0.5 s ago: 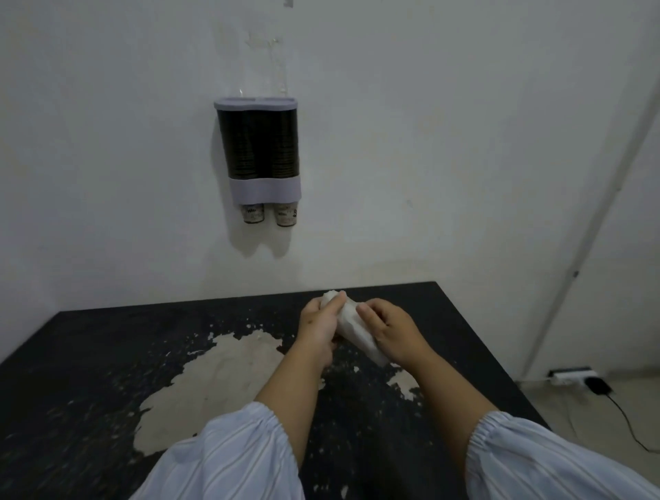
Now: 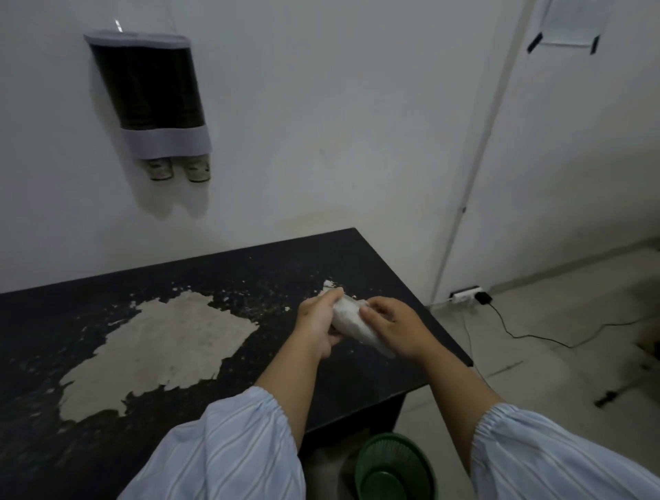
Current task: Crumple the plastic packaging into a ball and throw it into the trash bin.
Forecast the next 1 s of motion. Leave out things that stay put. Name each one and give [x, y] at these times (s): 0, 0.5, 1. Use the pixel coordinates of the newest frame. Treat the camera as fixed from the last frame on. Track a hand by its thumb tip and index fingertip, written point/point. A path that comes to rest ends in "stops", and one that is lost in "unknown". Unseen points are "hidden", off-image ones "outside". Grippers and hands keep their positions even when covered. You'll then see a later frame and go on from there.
crumpled clear plastic packaging: [354, 321] [439, 378] [429, 451]
left hand: [344, 292]/[344, 296] [426, 351]/[427, 355] [415, 430]/[415, 430]
right hand: [361, 307]/[359, 308] [449, 365]/[445, 366] [439, 443]/[437, 441]

